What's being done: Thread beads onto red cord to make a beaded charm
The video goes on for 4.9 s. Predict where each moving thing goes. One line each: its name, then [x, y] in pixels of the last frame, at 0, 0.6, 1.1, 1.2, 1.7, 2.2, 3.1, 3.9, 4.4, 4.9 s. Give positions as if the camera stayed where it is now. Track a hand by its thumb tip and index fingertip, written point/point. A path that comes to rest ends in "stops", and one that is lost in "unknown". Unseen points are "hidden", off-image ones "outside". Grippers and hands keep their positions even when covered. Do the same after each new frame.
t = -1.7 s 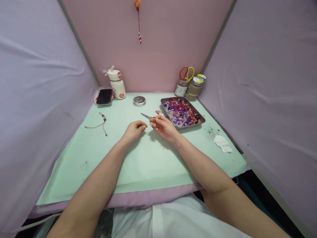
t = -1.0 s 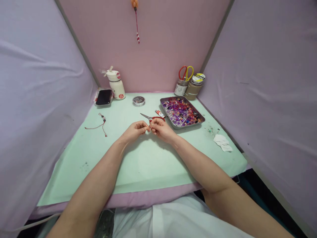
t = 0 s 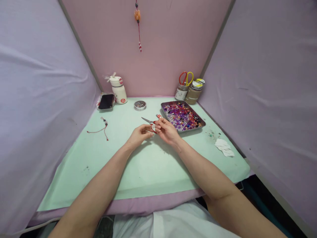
red-handled scissors: [152, 123] [152, 123] [152, 124] [152, 124] [152, 126] [149, 132] [150, 131] [154, 127] [151, 130] [151, 131]
small pale pink bead: [153, 127] [150, 125] [139, 121] [139, 121] [136, 121] [133, 118] [139, 122] stops
left hand: [155, 135]/[154, 129] [151, 127]/[149, 125] [142, 123]/[139, 120] [142, 123]/[139, 120] [140, 122]/[136, 119] [135, 119]/[131, 117] [143, 124]/[140, 122] [141, 122]/[141, 118] [137, 119]/[138, 119] [143, 124]/[142, 123]
right hand: [158, 121]/[162, 123] [158, 120]/[160, 122] [158, 128]/[154, 125] [158, 128]/[154, 125] [154, 131]/[155, 129] [147, 137]/[150, 130] [150, 135]/[151, 131] [150, 131]/[153, 126] [148, 136]/[151, 129] [148, 137]/[151, 130]

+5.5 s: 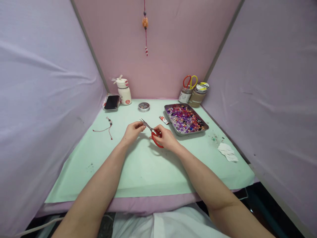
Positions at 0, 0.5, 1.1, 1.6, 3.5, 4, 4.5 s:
red-handled scissors: [154, 132] [157, 126] [161, 130] [161, 129] stops
small pale pink bead: [144, 125] [147, 126] [148, 128] [149, 128] hidden hidden [150, 134]
left hand: [147, 127]/[146, 127] [148, 126]/[147, 123] [148, 127]/[149, 124] [150, 128]/[150, 126] [132, 114]/[141, 110] [134, 113]/[150, 114] [130, 113]/[134, 127]
right hand: [152, 136]/[154, 133] [158, 133]/[159, 127] [164, 133]/[162, 130] [164, 134]/[162, 131] [127, 140]/[127, 123] [153, 106]/[152, 100] [191, 98]/[191, 108]

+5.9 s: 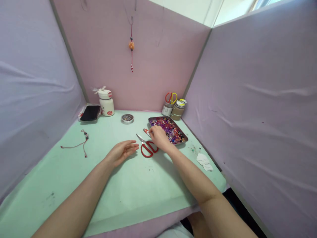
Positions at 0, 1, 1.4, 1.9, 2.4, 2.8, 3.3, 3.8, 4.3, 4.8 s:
long red cord: hidden [118, 173] [115, 162] [127, 165] [127, 165] [127, 165] [128, 167] [128, 166] [138, 162] [132, 168]
left hand: [133, 141]/[135, 141] [118, 136]/[119, 132] [99, 131]/[97, 130] [129, 137]/[131, 137] [136, 149]/[138, 149] [134, 146]/[137, 142] [136, 160]/[141, 158] [132, 146]/[137, 142] [133, 174]/[138, 174] [129, 143]/[129, 146]
right hand: [150, 131]/[149, 133] [122, 232]/[117, 231] [136, 152]/[135, 152] [136, 145]/[137, 142] [136, 141]/[135, 142] [138, 140]/[137, 141] [136, 142]/[136, 142] [138, 138]/[135, 146] [138, 140]/[139, 141] [134, 145]/[135, 148]

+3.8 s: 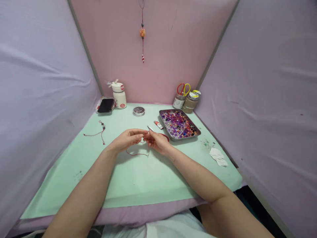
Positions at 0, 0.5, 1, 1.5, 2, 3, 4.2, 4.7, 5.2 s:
long red cord: [140, 154] [149, 151] [143, 156] [143, 157] [142, 157] [143, 155] [144, 156] [152, 130] [153, 130]
left hand: [144, 136]/[148, 133] [145, 161]/[150, 162] [140, 133]/[140, 136] [147, 135]/[146, 136] [146, 134]/[144, 135] [149, 135]/[148, 136] [151, 139]/[149, 140] [140, 137]/[139, 140] [135, 137]/[135, 140]
right hand: [149, 129]/[147, 136] [149, 131]/[150, 132] [145, 135]/[146, 138] [144, 141]/[142, 143] [142, 144]/[140, 146] [150, 133]/[150, 135] [158, 126]/[157, 127] [188, 113]/[186, 115] [199, 114]/[196, 116]

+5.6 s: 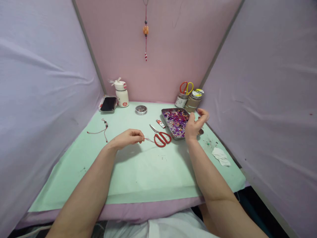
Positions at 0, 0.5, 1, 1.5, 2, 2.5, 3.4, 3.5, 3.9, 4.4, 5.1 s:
long red cord: [150, 140] [145, 137] [151, 132] [150, 133] [149, 135] [150, 133] [150, 136] [150, 137] [149, 132] [147, 130] [151, 133]
left hand: [144, 139]/[144, 142] [142, 137]/[142, 140] [149, 133]/[154, 129] [150, 134]/[153, 134] [147, 135]/[149, 137] [149, 132]/[150, 135] [149, 136]/[149, 138] [150, 137]/[149, 139] [149, 134]/[146, 135] [147, 131]/[145, 134] [150, 134]/[150, 136]
right hand: [193, 113]/[197, 110] [149, 137]/[149, 140] [152, 132]/[154, 135] [151, 133]/[153, 137] [150, 134]/[152, 138] [151, 133]/[152, 136] [152, 133]/[152, 135] [152, 133]/[152, 135] [152, 132]/[152, 129] [151, 134]/[149, 134] [152, 134]/[151, 133]

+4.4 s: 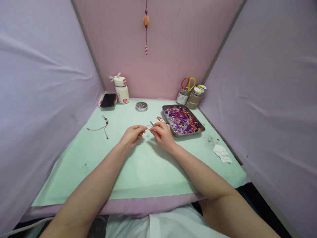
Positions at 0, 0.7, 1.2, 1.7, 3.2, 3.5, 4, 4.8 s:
long red cord: [148, 127] [151, 130] [152, 131] [153, 131] [152, 129] [152, 129] [150, 128] [142, 143]
left hand: [147, 128]/[146, 130] [151, 131]/[151, 133] [151, 131]/[152, 132] [152, 131]/[154, 133] [152, 131]/[152, 132] [150, 127]/[150, 128] [151, 129]/[151, 130] [148, 126]/[146, 128]
right hand: [152, 131]/[150, 131] [153, 130]/[152, 130] [152, 131]/[154, 131] [153, 131]/[156, 130] [154, 129]/[154, 130] [156, 128]/[155, 128] [153, 133]/[146, 132] [138, 160]/[136, 162]

